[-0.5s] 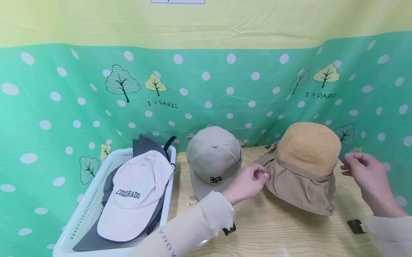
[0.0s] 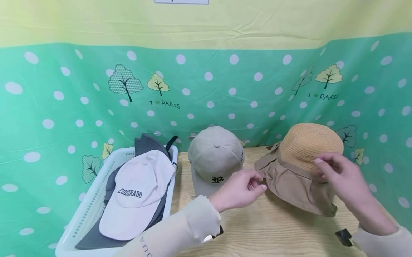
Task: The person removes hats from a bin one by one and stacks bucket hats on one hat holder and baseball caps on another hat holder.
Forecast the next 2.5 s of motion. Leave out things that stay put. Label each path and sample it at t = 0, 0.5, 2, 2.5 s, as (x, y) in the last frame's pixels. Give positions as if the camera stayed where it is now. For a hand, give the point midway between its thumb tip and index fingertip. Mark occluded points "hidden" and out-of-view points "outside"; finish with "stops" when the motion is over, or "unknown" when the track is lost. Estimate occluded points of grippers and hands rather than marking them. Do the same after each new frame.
left hand: (263, 186) (245, 192) (157, 177) (134, 171)
right hand: (316, 160) (273, 174) (205, 189) (185, 201)

